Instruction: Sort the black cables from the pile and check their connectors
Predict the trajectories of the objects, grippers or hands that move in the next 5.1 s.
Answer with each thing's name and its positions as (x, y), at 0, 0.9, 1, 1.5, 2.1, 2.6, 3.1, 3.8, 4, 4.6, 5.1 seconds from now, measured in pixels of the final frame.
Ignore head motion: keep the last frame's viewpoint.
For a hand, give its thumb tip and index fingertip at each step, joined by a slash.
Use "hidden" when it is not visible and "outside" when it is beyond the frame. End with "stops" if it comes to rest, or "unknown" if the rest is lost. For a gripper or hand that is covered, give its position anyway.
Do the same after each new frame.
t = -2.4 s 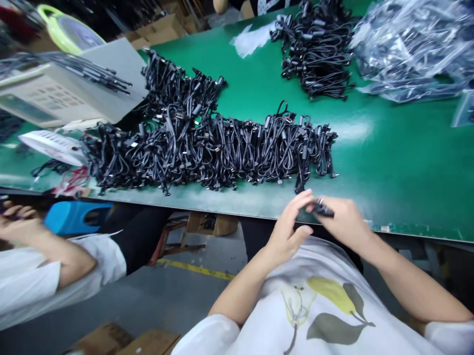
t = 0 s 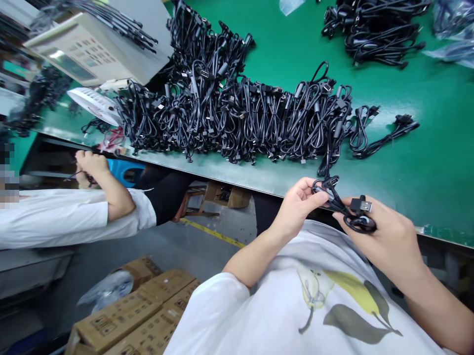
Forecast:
bunch of black cables: (347, 207) (381, 188) (382, 188) (389, 190) outside outside (388, 202) (373, 223) (375, 222) (367, 218) (378, 202)
coiled black USB cable: (385, 137) (385, 137) (385, 137) (385, 137) (385, 137) (416, 141) (371, 184) (343, 206) (346, 203) (343, 200) (339, 214)
left hand: (330, 193)/(320, 190) (349, 223)/(346, 217) (348, 219)/(348, 218) (350, 218)/(349, 218) (349, 209)/(356, 205) (416, 153)/(422, 149) (378, 190)/(366, 179) (339, 196)/(330, 192) (342, 194)/(333, 189) (340, 193)/(337, 179) (338, 186)/(339, 179)

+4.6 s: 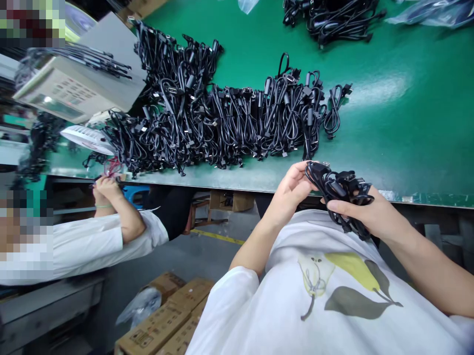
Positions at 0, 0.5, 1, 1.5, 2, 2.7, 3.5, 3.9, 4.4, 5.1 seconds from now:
bunch of black cables: (351, 197) (355, 179) (344, 188) (353, 188) (347, 193) (357, 194) (390, 158) (394, 163) (465, 136) (432, 153)
coiled black USB cable: (323, 183) (320, 198) (320, 190) (324, 188) (323, 194) (329, 197) (366, 168) hidden hidden hidden
coiled black USB cable: (334, 109) (334, 109) (334, 109) (334, 109) (334, 109) (334, 109) (334, 109) (334, 109) (334, 109) (357, 168)
left hand: (313, 178)/(315, 164) (315, 171)/(318, 164) (305, 170)/(315, 163) (309, 175)/(317, 162) (309, 174)/(319, 170) (310, 186)/(325, 165) (351, 219)/(337, 204) (343, 213)/(332, 203) (337, 173)/(344, 159) (358, 190)/(351, 185)
right hand: (325, 204)/(326, 200) (328, 193)/(333, 187) (320, 202)/(327, 197) (324, 202)/(332, 196) (324, 208)/(331, 204) (329, 213)/(334, 204) (360, 152)/(357, 157) (373, 162)/(369, 172) (407, 149)/(461, 109) (368, 164)/(384, 161)

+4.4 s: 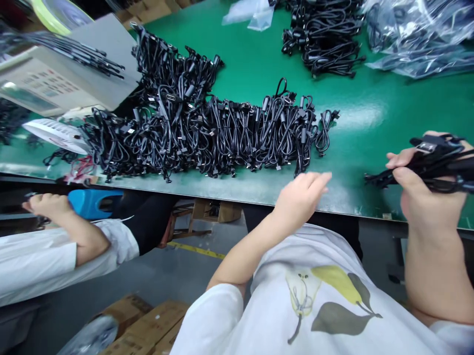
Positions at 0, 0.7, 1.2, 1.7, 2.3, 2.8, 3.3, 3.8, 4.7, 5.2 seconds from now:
bunch of black cables: (430, 166) (407, 178) (350, 195) (349, 204) (339, 203) (382, 179) (379, 179) (389, 164) (336, 73) (258, 29)
coiled black USB cable: (324, 131) (348, 185) (319, 213) (324, 220) (315, 224) (342, 185) (346, 180) hidden hidden hidden
left hand: (327, 189)/(333, 177) (346, 206)/(340, 202) (316, 201)/(308, 175) (312, 212)/(314, 191) (313, 198)/(309, 186) (340, 236)/(325, 226) (339, 228)/(325, 225) (318, 170)/(316, 150) (294, 192)/(305, 174) unknown
right hand: (386, 173)/(425, 144) (355, 183)/(367, 181) (316, 212)/(315, 203) (328, 227)/(324, 214) (312, 223)/(311, 212) (337, 185)/(356, 177) (342, 182)/(351, 176) (367, 163)/(372, 155) (334, 84)/(331, 68) (260, 43)/(261, 32)

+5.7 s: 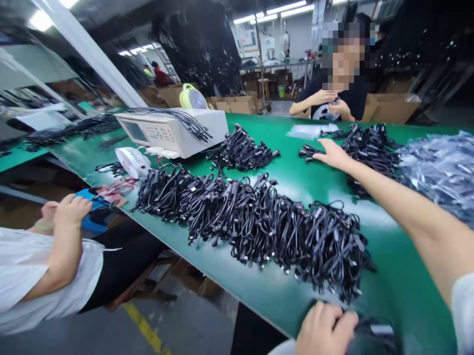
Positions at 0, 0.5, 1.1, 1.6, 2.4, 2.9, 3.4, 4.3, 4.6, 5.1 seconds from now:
bunch of black cables: (313, 153) (320, 166) (320, 166) (320, 166) (320, 166) (320, 166) (320, 166) (320, 166) hidden hidden
coiled black USB cable: (367, 330) (398, 345) outside outside outside outside outside outside outside outside
left hand: (350, 334)/(352, 319) outside/(390, 347) outside outside outside/(348, 335) outside/(348, 335) unknown
right hand: (314, 157)/(316, 142) outside/(393, 341) outside outside outside outside outside outside/(368, 354) outside/(380, 341) outside

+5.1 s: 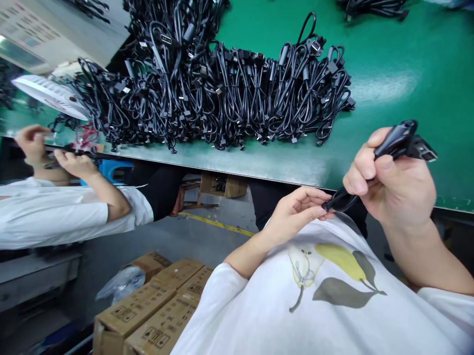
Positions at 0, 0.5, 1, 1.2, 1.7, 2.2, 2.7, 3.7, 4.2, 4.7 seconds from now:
coiled black USB cable: (379, 163) (398, 163) (416, 189) (414, 212) (411, 227) (408, 229) (399, 193) (376, 169) (408, 156) (416, 169)
left hand: (329, 211)/(327, 200) (330, 211)/(327, 200) (327, 214)/(329, 200) (329, 215)/(327, 200) (326, 211)/(324, 202) (324, 211)/(323, 200) (326, 214)/(326, 201) (328, 199)/(333, 199) (339, 185)/(334, 175) (336, 101)/(340, 92)
right hand: (377, 160)/(374, 144) (401, 174)/(402, 151) (426, 206)/(413, 198) (406, 231)/(394, 223) (392, 246)/(381, 238) (392, 248)/(378, 243) (382, 199)/(381, 198) (383, 143)/(376, 148) (393, 140)/(374, 157) (382, 158)/(360, 154)

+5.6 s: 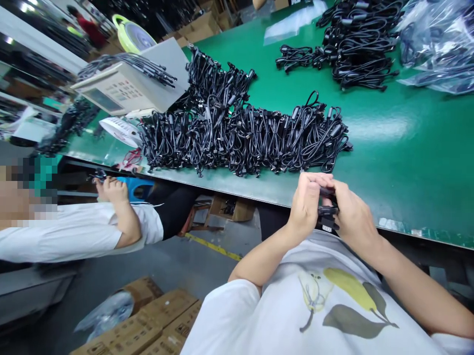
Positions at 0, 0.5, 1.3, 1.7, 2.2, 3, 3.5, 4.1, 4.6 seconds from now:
coiled black USB cable: (328, 217) (352, 224) (353, 231) (342, 231) (371, 206) (360, 212) (356, 212) (386, 190) (398, 196)
coiled black USB cable: (326, 193) (335, 203) (330, 206) (328, 204) (330, 195) (329, 195) (335, 199) (363, 187) (373, 188)
left hand: (312, 181)/(324, 186) (328, 189)/(329, 194) (332, 207)/(336, 203) (312, 187)/(323, 193) (318, 190)/(322, 191) (323, 191)/(318, 185) (323, 190)/(320, 183) (351, 244)/(336, 225) (345, 233)/(338, 228)
right hand: (330, 199)/(322, 188) (331, 209)/(325, 202) (336, 220)/(334, 221) (350, 221)/(332, 212) (337, 207)/(332, 214) (332, 207)/(326, 214) (342, 204)/(330, 214) (352, 190)/(352, 186) (361, 195)/(357, 188)

